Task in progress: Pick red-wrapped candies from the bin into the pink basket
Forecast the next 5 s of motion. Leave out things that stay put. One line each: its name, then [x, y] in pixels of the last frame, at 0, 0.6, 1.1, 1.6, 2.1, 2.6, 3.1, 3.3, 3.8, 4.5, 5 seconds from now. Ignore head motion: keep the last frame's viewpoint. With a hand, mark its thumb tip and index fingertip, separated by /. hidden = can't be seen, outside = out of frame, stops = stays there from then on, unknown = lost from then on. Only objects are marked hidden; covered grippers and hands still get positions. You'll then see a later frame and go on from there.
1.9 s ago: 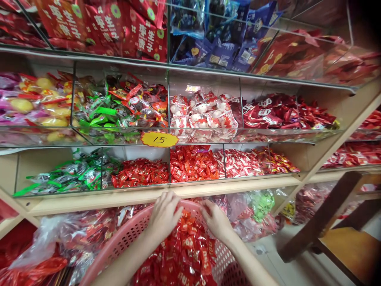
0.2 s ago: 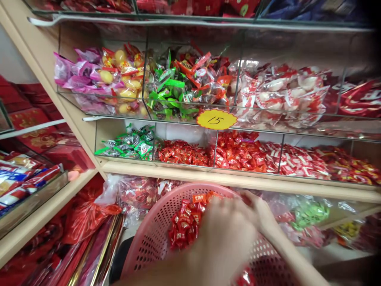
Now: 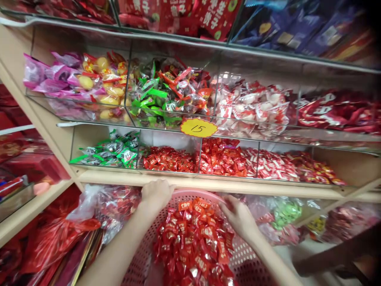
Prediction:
pink plastic basket: [193, 248] [203, 242] [205, 247] [200, 249] [198, 249] [202, 248] [203, 252] [203, 254] [202, 254] [199, 253] [202, 251]
red-wrapped candy: hidden [239, 167] [231, 181] [232, 216] hidden hidden hidden hidden hidden hidden hidden
left hand: [176, 186]/[167, 191] [185, 187]/[173, 194] stops
right hand: [221, 203]/[220, 202] [238, 168]/[242, 173] [242, 185]/[239, 190] [232, 216]/[234, 223] [227, 220]/[227, 227] [236, 171]/[235, 170] [227, 168]/[231, 170] [231, 170]/[231, 164] [219, 226]/[213, 219] [208, 225]/[208, 229] [217, 169]/[218, 173]

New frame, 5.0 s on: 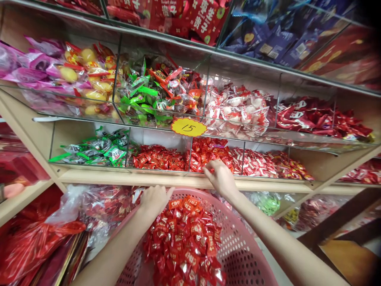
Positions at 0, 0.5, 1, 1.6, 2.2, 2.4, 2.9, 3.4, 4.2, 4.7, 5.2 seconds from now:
pink plastic basket: [190, 246] [190, 247] [186, 248] [187, 248] [187, 248] [187, 248] [187, 247] [188, 245] [186, 256] [186, 257] [185, 250]
red-wrapped candy: hidden hidden hidden [213, 199] [203, 190] [205, 200] hidden hidden hidden hidden hidden
right hand: [205, 168]/[206, 171] [211, 160]/[211, 165] [194, 200]/[194, 206] [212, 199]/[216, 202] [212, 192]/[211, 197] [206, 199]/[205, 203] [199, 194]/[199, 198] [194, 158]/[192, 152] [190, 212]/[185, 203] [173, 219]/[171, 218] [167, 220]/[165, 215]

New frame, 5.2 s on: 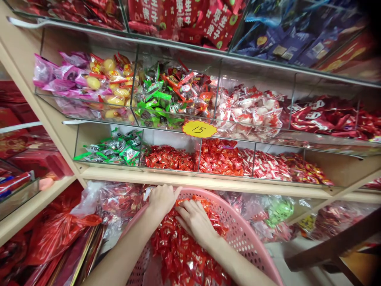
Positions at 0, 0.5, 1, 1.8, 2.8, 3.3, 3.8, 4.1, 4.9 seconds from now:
pink plastic basket: [195, 246] [196, 239] [196, 238] [194, 243] [196, 239] [197, 241] [197, 240] [196, 237] [196, 242]
right hand: [178, 217]/[176, 212] [209, 157]/[210, 157] [218, 155]/[216, 160] [195, 203]/[191, 196] [206, 163]/[207, 162] [189, 210]/[187, 208] [187, 211]/[184, 210] [186, 207]/[187, 205] [209, 165]/[210, 171]

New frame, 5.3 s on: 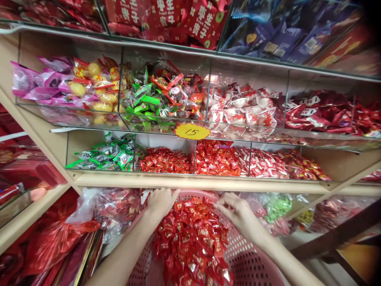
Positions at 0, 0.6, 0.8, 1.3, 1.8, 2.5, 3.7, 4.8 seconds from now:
right hand: [217, 204]/[218, 211] [225, 231]/[228, 244] [225, 234]/[225, 243] [221, 174]/[222, 182] [209, 166]/[215, 164] [215, 212]/[218, 210] [218, 178]/[219, 180] [197, 209]/[194, 205]

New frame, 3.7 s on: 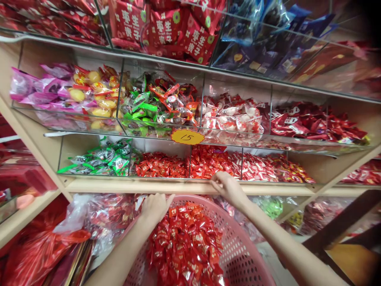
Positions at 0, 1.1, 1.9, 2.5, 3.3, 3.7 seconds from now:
right hand: [212, 181]/[213, 184] [192, 213]/[190, 209] [189, 205]/[190, 204] [198, 174]/[201, 169] [199, 174]/[203, 172] [199, 172]/[205, 172]

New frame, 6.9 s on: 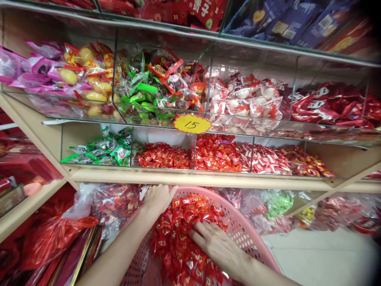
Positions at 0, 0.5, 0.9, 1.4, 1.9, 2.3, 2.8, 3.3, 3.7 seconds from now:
pink plastic basket: [194, 245] [194, 241] [192, 234] [191, 234] [193, 241] [192, 241] [191, 236] stops
right hand: [203, 241]/[194, 239] [210, 161]/[212, 161] [205, 165]/[211, 166] [208, 157]/[212, 161] [211, 235]/[214, 236] [211, 234]/[209, 235] [207, 231]/[214, 226] [219, 158]/[217, 149] [219, 155]/[219, 150]

